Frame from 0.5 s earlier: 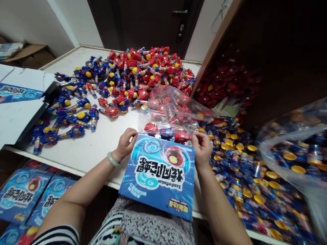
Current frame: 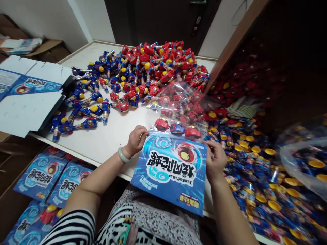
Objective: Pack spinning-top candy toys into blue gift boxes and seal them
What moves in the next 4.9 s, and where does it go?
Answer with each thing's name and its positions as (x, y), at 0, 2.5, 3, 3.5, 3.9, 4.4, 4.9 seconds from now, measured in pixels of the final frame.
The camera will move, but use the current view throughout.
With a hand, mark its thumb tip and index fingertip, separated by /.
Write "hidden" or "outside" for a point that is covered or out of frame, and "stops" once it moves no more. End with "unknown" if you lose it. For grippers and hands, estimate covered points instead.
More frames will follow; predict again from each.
filled blue gift box: (172, 167) (168, 154) (167, 168) (166, 164) (166, 165) (166, 165) (168, 160)
clear plastic wrapping bag: (179, 112) (161, 117) (173, 135) (169, 146) (166, 168) stops
left hand: (147, 133)/(149, 133) (144, 141)/(146, 141) (137, 157)/(137, 158) (133, 165)/(133, 167) (125, 189)/(123, 191) (128, 181)/(127, 180) unknown

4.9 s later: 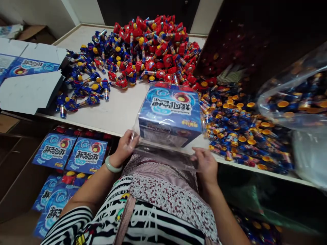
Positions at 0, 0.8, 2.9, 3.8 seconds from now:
filled blue gift box: (170, 114) (169, 123) stops
clear plastic wrapping bag: (169, 126) (167, 134) hidden (168, 132)
right hand: (194, 149)/(190, 150) (199, 168)/(209, 159) (266, 197)/(267, 194) (202, 166)/(190, 154)

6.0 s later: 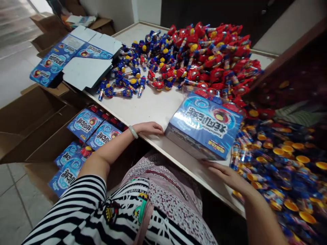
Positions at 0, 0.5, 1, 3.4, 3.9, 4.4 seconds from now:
filled blue gift box: (204, 127) (187, 123) (51, 119) (41, 155) stops
clear plastic wrapping bag: (201, 133) (187, 125) (68, 116) (41, 155) stops
folding blue box with white lid and turquoise insert: (89, 60) (89, 60) (89, 60) hidden hidden (78, 53)
left hand: (164, 132)/(164, 134) (183, 112)/(190, 113) (5, 125)/(9, 122) (57, 140)/(60, 139) unknown

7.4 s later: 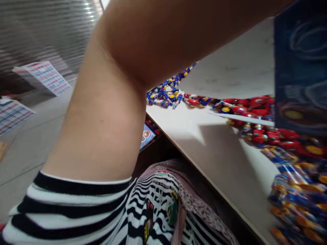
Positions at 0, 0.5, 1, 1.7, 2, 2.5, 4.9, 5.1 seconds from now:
folding blue box with white lid and turquoise insert: hidden (263, 96) (263, 149) (223, 134) (222, 137) (215, 135) (258, 146) (254, 140)

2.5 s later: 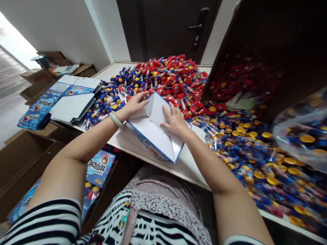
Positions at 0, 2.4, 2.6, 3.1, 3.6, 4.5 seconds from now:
folding blue box with white lid and turquoise insert: (157, 129) (182, 123) (178, 120) (175, 126) (173, 134) (181, 140)
left hand: (146, 102)/(149, 92) (156, 122)/(158, 125) (151, 119)/(155, 119) (155, 125)/(154, 117) (159, 134)/(162, 128) (158, 122)/(163, 121)
right hand: (161, 125)/(163, 107) (204, 136)/(192, 128) (198, 131)/(202, 121) (191, 120)/(193, 113) (177, 126)/(177, 126) unknown

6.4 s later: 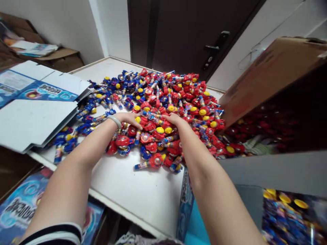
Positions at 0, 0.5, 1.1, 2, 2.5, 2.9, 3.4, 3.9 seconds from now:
bunch of red spinning-top candy toys: (154, 133) (148, 139) (170, 165) stops
red spinning-top candy toy with yellow cap: hidden hidden (185, 163) (226, 187) (225, 185) (220, 188) (208, 188) (241, 232)
red spinning-top candy toy with yellow cap: hidden hidden hidden (147, 157) (172, 225) outside outside outside
right hand: (162, 116)/(167, 116) (160, 132)/(159, 126) (186, 173)/(186, 144) (209, 180)/(227, 167) (207, 178)/(225, 168) (203, 183)/(217, 171) (198, 182)/(203, 168) outside/(200, 216)

